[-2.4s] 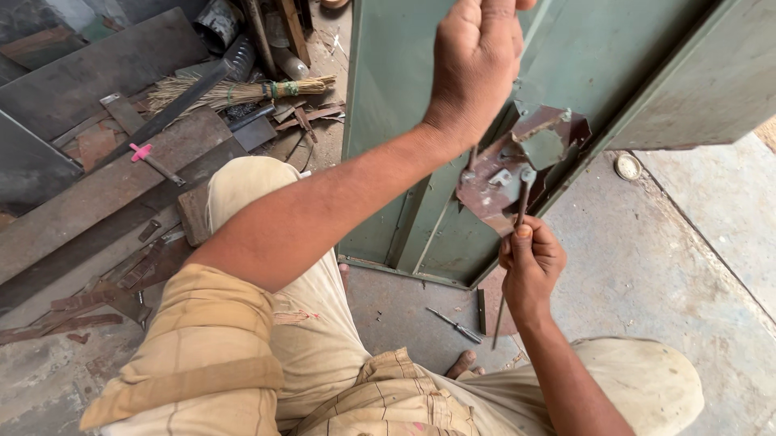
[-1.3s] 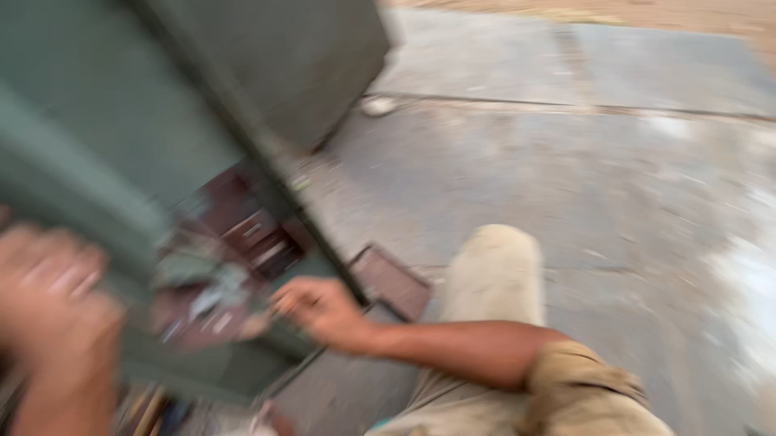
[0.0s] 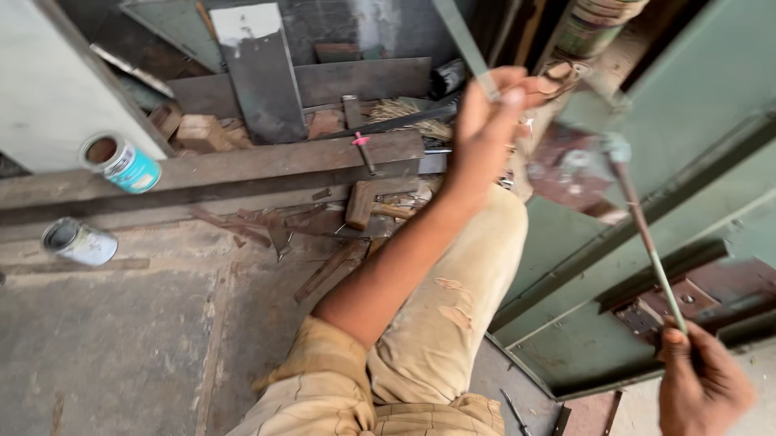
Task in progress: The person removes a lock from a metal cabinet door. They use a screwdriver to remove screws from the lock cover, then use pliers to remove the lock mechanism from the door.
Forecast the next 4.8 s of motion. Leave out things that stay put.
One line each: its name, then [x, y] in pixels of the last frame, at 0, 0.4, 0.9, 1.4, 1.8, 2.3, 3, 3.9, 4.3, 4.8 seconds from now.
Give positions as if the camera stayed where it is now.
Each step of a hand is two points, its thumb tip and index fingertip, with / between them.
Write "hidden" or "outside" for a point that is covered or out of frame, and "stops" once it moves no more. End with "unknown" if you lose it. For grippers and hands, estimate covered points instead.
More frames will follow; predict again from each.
lock mechanism with long rods: [570, 170] [436, 155] [318, 87] [335, 122] stops
green metal cabinet door: [655, 230] [655, 230] [655, 230] [655, 230] [655, 230] [655, 230] [655, 230] [655, 230] [655, 230] [685, 253]
left hand: [517, 87]/[522, 72] [370, 151]/[376, 144] [288, 94]/[292, 92] [375, 207]/[369, 199] [392, 271]/[395, 258] [479, 247]/[470, 213] [480, 238]/[462, 203] [492, 244]/[477, 200] [635, 295]/[650, 257] [642, 340]/[646, 308]
right hand: [670, 332]/[670, 326] [610, 228]/[621, 225] [520, 83]/[534, 42] [649, 336]/[659, 327] outside [586, 421]/outside [603, 426]/outside [772, 313]/[740, 319] [748, 307]/[706, 299] [762, 309]/[728, 298]

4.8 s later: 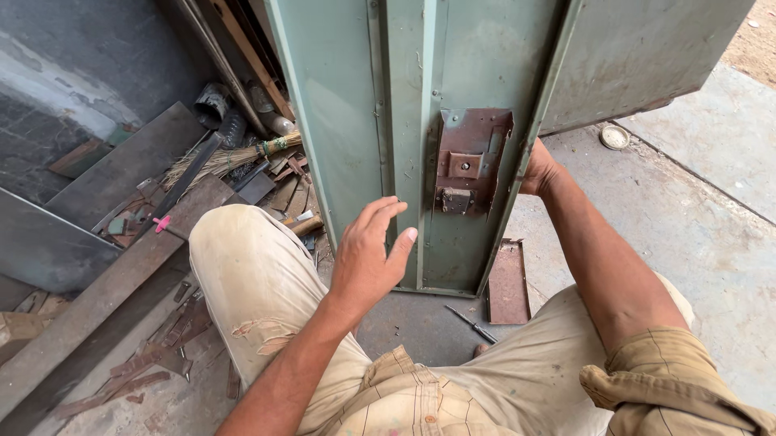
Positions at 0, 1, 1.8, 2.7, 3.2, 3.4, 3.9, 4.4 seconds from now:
green metal cabinet door: [418, 133] [393, 177] [476, 184] [464, 188] [469, 176] [460, 173] [440, 184] [417, 216]
left hand: [411, 233]/[400, 205] [396, 286]/[389, 264] [403, 272]/[385, 250] [391, 261]/[385, 249] [433, 278]/[417, 275] [431, 278]/[416, 279] [417, 260]/[407, 262] [418, 254]/[408, 253]
right hand: [495, 132]/[476, 139] [428, 270]/[432, 256] [472, 268]/[480, 257] [482, 267]/[488, 255] [472, 274]/[477, 261] [473, 274]/[479, 261] [501, 253]/[500, 237] [477, 292]/[449, 252]

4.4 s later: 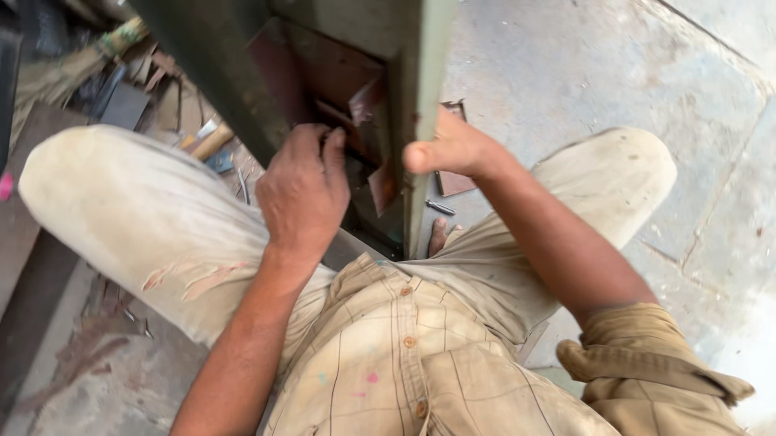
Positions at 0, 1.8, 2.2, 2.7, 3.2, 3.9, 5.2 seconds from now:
green metal cabinet door: [327, 85] [302, 15] [302, 15] [302, 15] outside [374, 33] [386, 60]
steel pliers: hidden [232, 203] [197, 184] [57, 105] [324, 219] [315, 275] [376, 164]
left hand: [338, 133]/[326, 135] [245, 220]/[244, 218] [220, 206]/[230, 212] [116, 207]/[137, 203] [340, 236]/[340, 221] [301, 245]/[315, 212] [355, 214]/[361, 159]
right hand: [417, 160]/[377, 121] [465, 25]/[465, 26] [425, 101]/[425, 83] [327, 197]/[359, 91] outside outside [485, 67]/[463, 77]

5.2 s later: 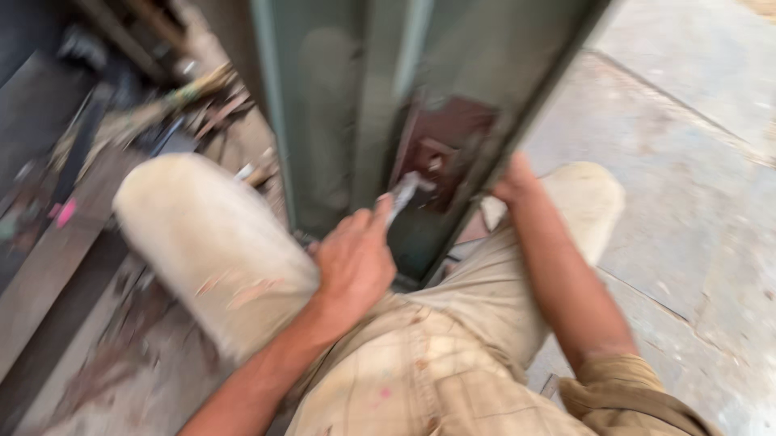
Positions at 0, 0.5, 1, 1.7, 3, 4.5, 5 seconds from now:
green metal cabinet door: [406, 121] [388, 75] [326, 91] [346, 100] [349, 109] [382, 111] [385, 114]
steel pliers: [398, 202] [360, 201] [339, 206] [299, 215] [333, 209] [337, 222] [340, 238]
left hand: [376, 244]/[385, 198] [396, 225]/[395, 193] [366, 211]/[367, 166] [286, 256]/[296, 199] [309, 244]/[315, 234] [314, 260]/[310, 240] [312, 286]/[315, 262]
right hand: [491, 129]/[472, 137] [476, 122]/[448, 127] [440, 158]/[397, 158] [395, 159]/[397, 147] [396, 168]/[398, 157] [415, 195]/[417, 183] [421, 204]/[422, 194]

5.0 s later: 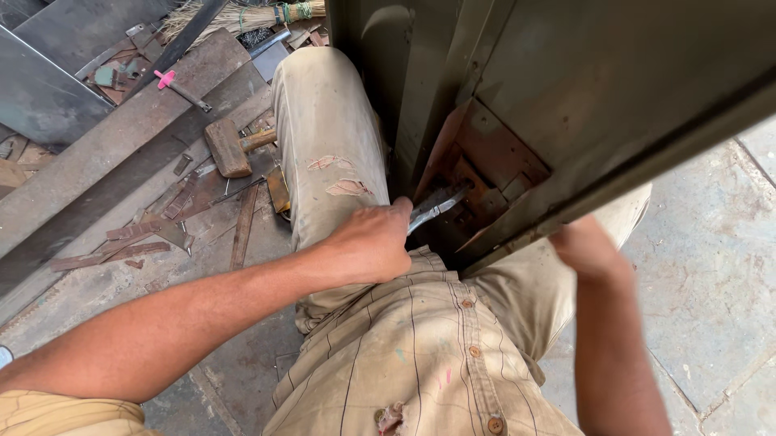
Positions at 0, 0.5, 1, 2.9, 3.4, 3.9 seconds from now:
green metal cabinet door: [515, 103] [524, 98] [524, 97] [460, 14] outside outside
right hand: [524, 209]/[526, 199] [505, 167]/[513, 155] [496, 184]/[503, 164] [606, 44]/[568, 59] outside/[733, 8] outside

